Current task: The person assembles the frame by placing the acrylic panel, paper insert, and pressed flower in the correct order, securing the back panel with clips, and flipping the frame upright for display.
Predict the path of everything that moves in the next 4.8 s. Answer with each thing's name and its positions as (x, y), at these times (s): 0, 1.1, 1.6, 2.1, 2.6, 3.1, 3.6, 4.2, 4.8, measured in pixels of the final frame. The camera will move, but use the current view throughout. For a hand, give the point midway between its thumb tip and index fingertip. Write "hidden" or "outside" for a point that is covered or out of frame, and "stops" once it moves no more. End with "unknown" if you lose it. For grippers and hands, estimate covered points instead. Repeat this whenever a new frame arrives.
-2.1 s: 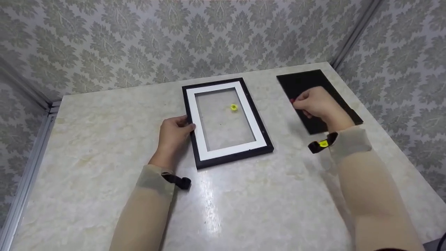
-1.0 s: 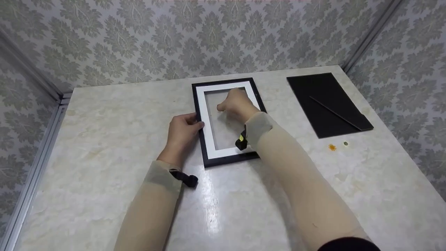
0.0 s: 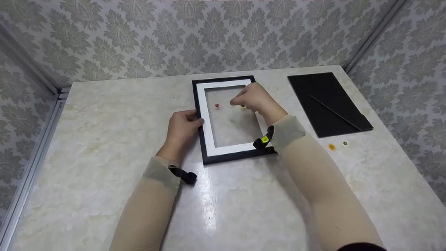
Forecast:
white daisy flower: (345, 144) (345, 144) (345, 144) (345, 144) (345, 144) (343, 140) (316, 125) (264, 119) (246, 124)
right hand: (229, 103) (320, 110) (345, 127) (346, 143) (344, 144) (346, 139) (317, 123) (263, 116) (245, 121)

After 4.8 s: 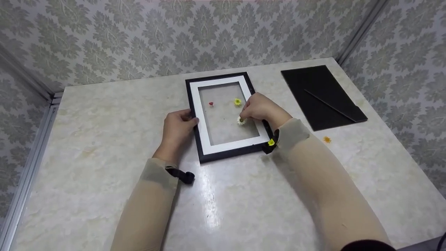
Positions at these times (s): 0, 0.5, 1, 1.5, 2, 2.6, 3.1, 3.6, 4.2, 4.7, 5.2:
small orange flower: (328, 140) (328, 140) (328, 140) (328, 140) (328, 140) (326, 140) (326, 138) (315, 125) (269, 110) (225, 121) (218, 127)
right hand: (240, 117) (243, 117) (283, 113) (316, 119) (323, 132) (321, 137) (321, 134) (311, 123) (265, 108) (223, 117) (215, 123)

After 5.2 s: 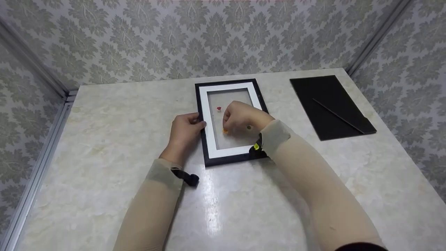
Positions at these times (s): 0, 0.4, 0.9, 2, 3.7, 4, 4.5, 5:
black back panel: (332, 107) (332, 107) (332, 107) (329, 106) (315, 96) (295, 97) (262, 100) (242, 110)
right hand: (222, 127) (229, 116) (273, 105) (349, 115) (336, 104) (319, 101) (285, 105) (267, 111)

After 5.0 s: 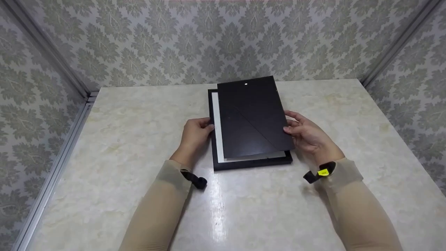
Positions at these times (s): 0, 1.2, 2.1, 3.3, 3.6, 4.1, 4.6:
black back panel: (253, 116) (248, 123) stops
right hand: (278, 119) (270, 124) (267, 128) (265, 144) stops

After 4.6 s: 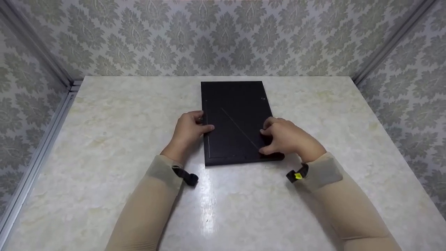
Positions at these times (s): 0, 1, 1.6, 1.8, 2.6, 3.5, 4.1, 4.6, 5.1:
left hand: (208, 118) (209, 120) (209, 119) (209, 119) (208, 119) (205, 127) (209, 140) stops
right hand: (257, 138) (257, 112) (258, 111) (257, 112) (257, 111) (266, 131) (266, 137) stops

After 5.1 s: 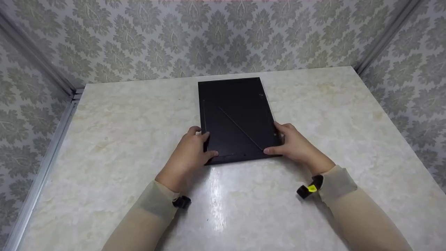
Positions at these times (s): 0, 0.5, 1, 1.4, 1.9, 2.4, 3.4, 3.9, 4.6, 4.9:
black back panel: (238, 117) (238, 117) (239, 126) (241, 139) stops
black picture frame with white mat: (238, 119) (238, 119) (239, 129) (241, 141) stops
left hand: (209, 141) (209, 141) (208, 147) (210, 164) (210, 170) stops
right hand: (265, 133) (265, 133) (264, 123) (245, 105) (230, 102) stops

